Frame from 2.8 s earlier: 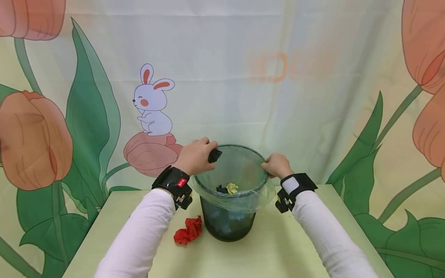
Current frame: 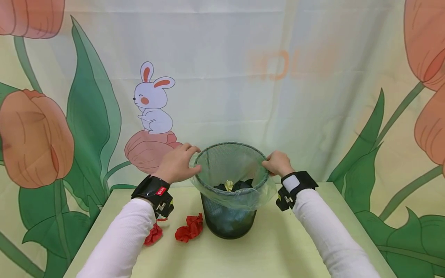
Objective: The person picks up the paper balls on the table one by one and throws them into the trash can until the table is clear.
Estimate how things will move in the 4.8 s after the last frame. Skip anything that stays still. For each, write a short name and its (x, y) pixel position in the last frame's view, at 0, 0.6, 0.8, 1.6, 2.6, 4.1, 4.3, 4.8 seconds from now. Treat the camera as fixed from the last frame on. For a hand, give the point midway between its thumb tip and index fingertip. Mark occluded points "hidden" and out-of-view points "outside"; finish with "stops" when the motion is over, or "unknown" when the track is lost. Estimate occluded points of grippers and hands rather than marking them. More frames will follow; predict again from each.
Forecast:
red paper ball: (190, 229) (190, 229) (190, 229) (190, 229) (198, 227) (192, 225) (189, 222) (185, 206)
left hand: (198, 157) (184, 165) (184, 171) (192, 192) (200, 218) (191, 217) (189, 214) (185, 201)

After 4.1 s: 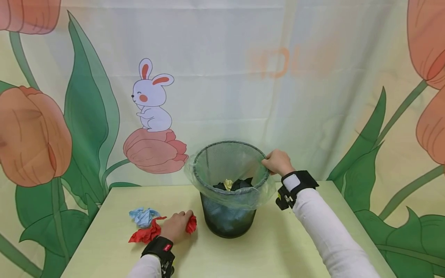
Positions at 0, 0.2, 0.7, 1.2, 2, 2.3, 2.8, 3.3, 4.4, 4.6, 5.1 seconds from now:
red paper ball: (191, 224) (188, 221) (184, 205) (181, 188) (178, 168) (181, 161) (190, 154) (202, 150) (229, 154) stops
left hand: (190, 216) (188, 213) (184, 199) (182, 185) (180, 166) (182, 159) (190, 153) (200, 149) (224, 154) stops

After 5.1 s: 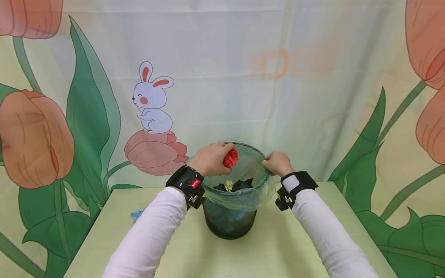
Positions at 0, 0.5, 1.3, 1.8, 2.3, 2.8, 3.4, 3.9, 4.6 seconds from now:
red paper ball: (230, 158) (242, 188) stops
red paper ball: (151, 234) (151, 234) (151, 234) (151, 234) (151, 234) (151, 234) (156, 227) (163, 235) (166, 239)
left hand: (226, 158) (227, 157) (206, 156) (186, 161) (174, 174) (167, 194) (164, 216) (166, 229) (166, 231)

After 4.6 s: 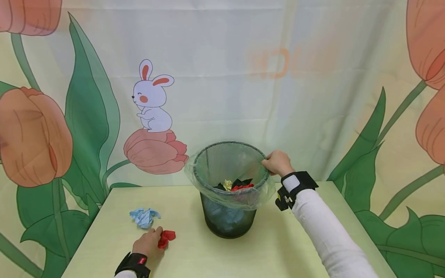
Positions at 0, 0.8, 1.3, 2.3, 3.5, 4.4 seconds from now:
red paper ball: (165, 238) (164, 234) (165, 222) (167, 195) (174, 167) (193, 153)
left hand: (166, 230) (164, 227) (165, 217) (167, 192) (173, 168) (188, 154)

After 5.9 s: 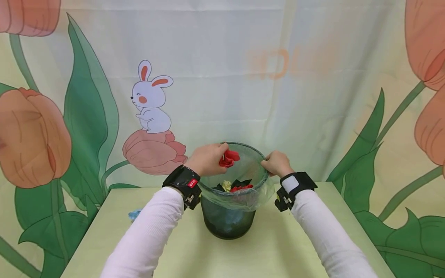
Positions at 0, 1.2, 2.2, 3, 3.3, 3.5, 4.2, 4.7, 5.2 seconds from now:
red paper ball: (229, 158) (209, 181) stops
light blue paper ball: (135, 215) (135, 215) (135, 215) (135, 215) (135, 215) (135, 215) (158, 226) (161, 235) (159, 235)
left hand: (220, 160) (213, 157) (164, 166) (159, 197) (156, 206) (157, 210) (163, 220) (164, 227) (163, 226)

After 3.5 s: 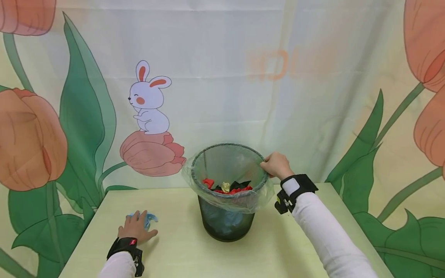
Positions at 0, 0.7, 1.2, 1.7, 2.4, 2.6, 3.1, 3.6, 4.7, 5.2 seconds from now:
light blue paper ball: (146, 219) (157, 230) (160, 240) (159, 240) (163, 229) (161, 224) (156, 207) (158, 190) (186, 160) (208, 162)
left hand: (155, 212) (161, 222) (162, 229) (161, 228) (165, 218) (165, 213) (161, 198) (165, 182) (186, 157) (203, 158)

